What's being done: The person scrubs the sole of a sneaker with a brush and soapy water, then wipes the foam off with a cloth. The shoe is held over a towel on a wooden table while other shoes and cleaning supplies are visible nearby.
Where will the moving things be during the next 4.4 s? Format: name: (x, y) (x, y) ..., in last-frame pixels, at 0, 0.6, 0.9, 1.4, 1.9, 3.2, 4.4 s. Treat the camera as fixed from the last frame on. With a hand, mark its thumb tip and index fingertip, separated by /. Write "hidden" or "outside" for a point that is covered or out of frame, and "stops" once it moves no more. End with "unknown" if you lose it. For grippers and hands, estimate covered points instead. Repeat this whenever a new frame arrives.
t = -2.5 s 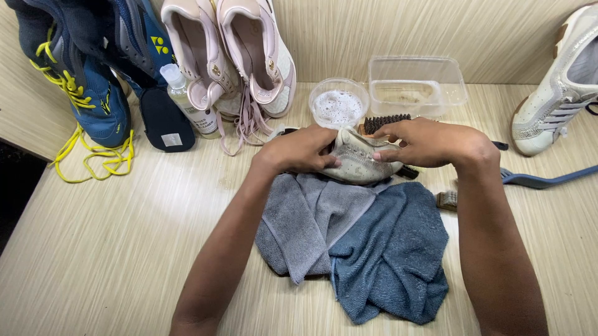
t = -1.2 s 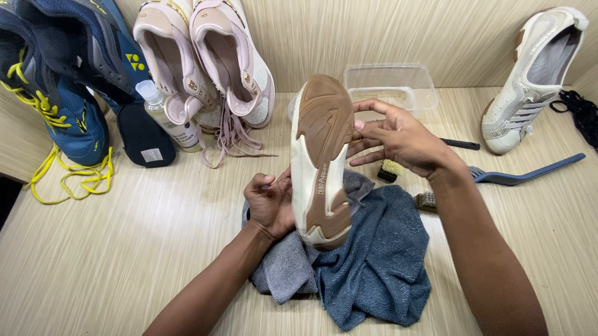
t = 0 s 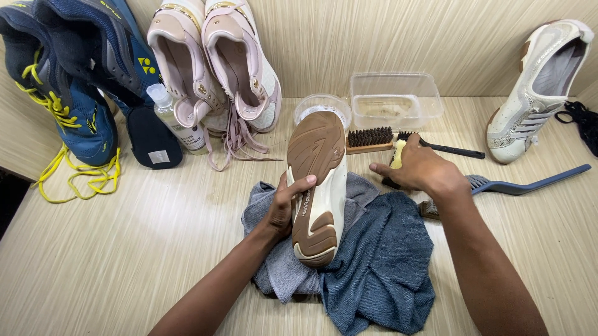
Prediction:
white sneaker with brown sole: (318, 187) (314, 185) (312, 185) (302, 183) (296, 183) (330, 220) (336, 238)
dark block brush with yellow bristles: (397, 159) (416, 87) (382, 97) (381, 95) (392, 80) (360, 174) (371, 205)
left hand: (318, 176)/(315, 162) (309, 171)/(315, 150) (303, 160)/(311, 153) (266, 153)/(295, 139) (246, 155)/(292, 143) (328, 165)/(327, 196) (346, 179)/(339, 215)
right hand: (374, 164)/(411, 151) (416, 80)/(420, 58) (377, 100)/(374, 83) (389, 107)/(385, 89) (387, 94)/(395, 69) (344, 201)/(346, 178) (359, 224)/(366, 207)

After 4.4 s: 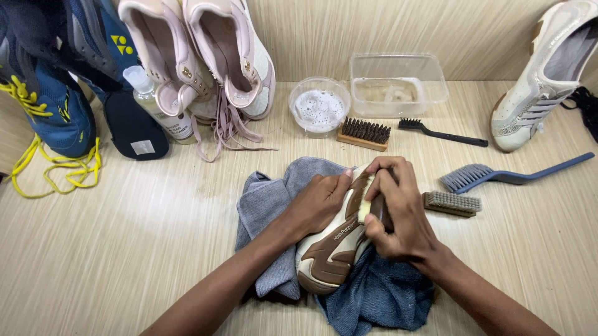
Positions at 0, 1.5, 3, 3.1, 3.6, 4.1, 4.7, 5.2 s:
white sneaker with brown sole: (336, 233) (341, 231) (341, 232) (336, 234) (342, 230) (342, 231) (347, 226) (345, 226)
dark block brush with yellow bristles: (376, 201) (383, 178) (386, 165) (364, 209) (396, 186) (386, 181) (380, 87) (379, 89)
right hand: (362, 220)/(368, 200) (369, 192)/(381, 157) (370, 176)/(385, 148) (352, 228)/(362, 190) (380, 192)/(393, 167) (372, 191)/(386, 164) (356, 81)/(402, 69) (359, 81)/(404, 64)

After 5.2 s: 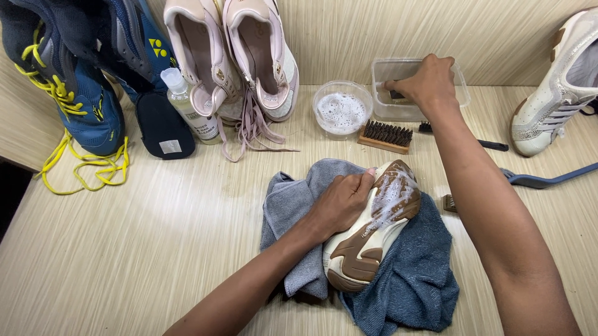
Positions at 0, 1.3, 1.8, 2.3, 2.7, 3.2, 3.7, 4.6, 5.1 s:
white sneaker with brown sole: (372, 226) (369, 229) (364, 233) (366, 235) (371, 233) (366, 235) (368, 238) (362, 233) (365, 231)
dark block brush with yellow bristles: (399, 93) (412, 168) (391, 210) (383, 234) (415, 180) (406, 191) (389, 237) (380, 233) (407, 190)
left hand: (375, 171)/(357, 202) (377, 170)/(360, 200) (374, 173)/(366, 211) (377, 175)/(364, 211) (375, 174)/(367, 211) (374, 178)/(365, 214) (379, 177)/(363, 209) stops
right hand: (380, 85)/(424, 69) (386, 179)/(427, 142) (370, 235)/(383, 182) (364, 267)/(367, 222) (395, 194)/(407, 164) (383, 214)/(397, 183) (372, 265)/(377, 228) (361, 263)/(367, 226) (389, 210)/(400, 184)

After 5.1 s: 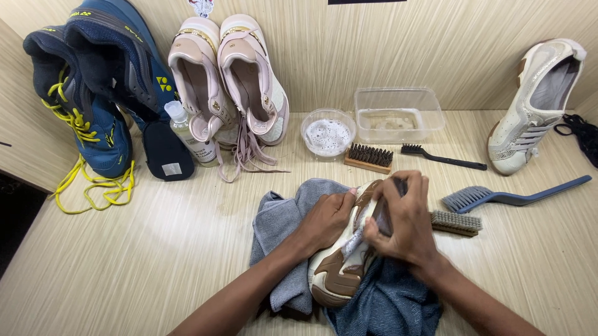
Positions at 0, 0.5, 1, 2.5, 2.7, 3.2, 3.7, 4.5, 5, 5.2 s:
dark block brush with yellow bristles: (385, 207) (379, 213) (376, 226) (382, 211) (362, 251) (391, 206) (372, 238) (373, 239) (387, 213) (385, 212)
right hand: (368, 227)/(379, 202) (361, 229)/(372, 203) (358, 244)/(367, 214) (365, 224)/(377, 194) (344, 277)/(352, 236) (374, 215)/(386, 190) (355, 258)/(359, 227) (357, 261)/(361, 231) (369, 231)/(381, 209) (368, 231)/(381, 208)

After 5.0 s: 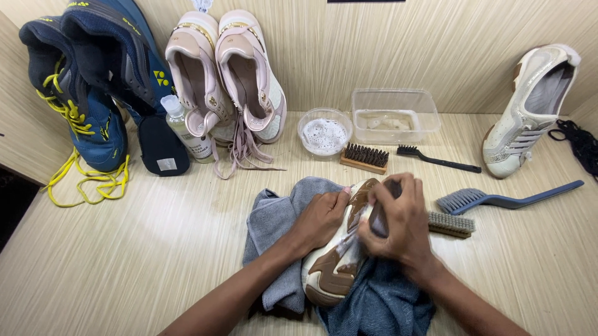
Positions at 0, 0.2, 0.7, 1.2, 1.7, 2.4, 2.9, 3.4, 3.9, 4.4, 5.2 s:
white sneaker with brown sole: (339, 245) (341, 245) (340, 245) (346, 244) (338, 246) (345, 239) (344, 241) (340, 246) (350, 239) stops
dark block brush with yellow bristles: (381, 210) (380, 210) (364, 235) (382, 187) (365, 223) (385, 177) (389, 203) (370, 218) (396, 179) (381, 113) (383, 98)
right hand: (363, 228)/(375, 206) (363, 228)/(375, 205) (349, 255)/(359, 221) (365, 197)/(382, 170) (351, 241)/(362, 208) (371, 185)/(386, 163) (376, 216)/(391, 194) (354, 237)/(365, 208) (375, 177)/(402, 165) (362, 121)/(392, 107) (365, 100)/(411, 86)

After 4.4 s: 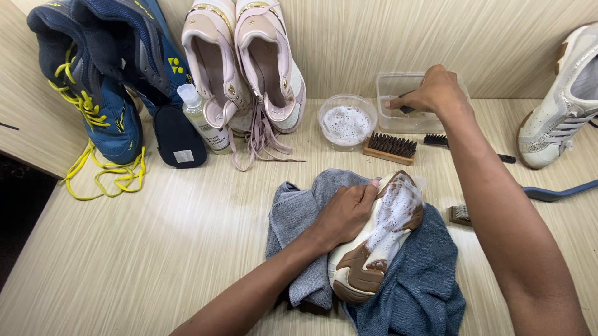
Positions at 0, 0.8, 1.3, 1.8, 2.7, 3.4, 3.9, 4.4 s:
white sneaker with brown sole: (377, 236) (377, 238) (373, 223) (365, 219) (366, 233) stops
dark block brush with yellow bristles: (407, 104) (409, 87) (430, 121) (410, 198) (411, 195) (409, 181) (425, 178) (419, 184)
left hand: (372, 184)/(366, 219) (372, 184)/(367, 220) (365, 172)/(363, 205) (367, 166)/(364, 201) (373, 178)/(355, 213) (371, 180)/(358, 215) (376, 180)/(358, 214) (375, 174)/(359, 209)
right hand: (387, 112)/(419, 96) (390, 89)/(441, 74) (400, 117)/(421, 102) (395, 204)/(409, 183) (399, 202)/(409, 179) (391, 187)/(406, 161) (413, 190)/(418, 161) (403, 199)/(405, 171)

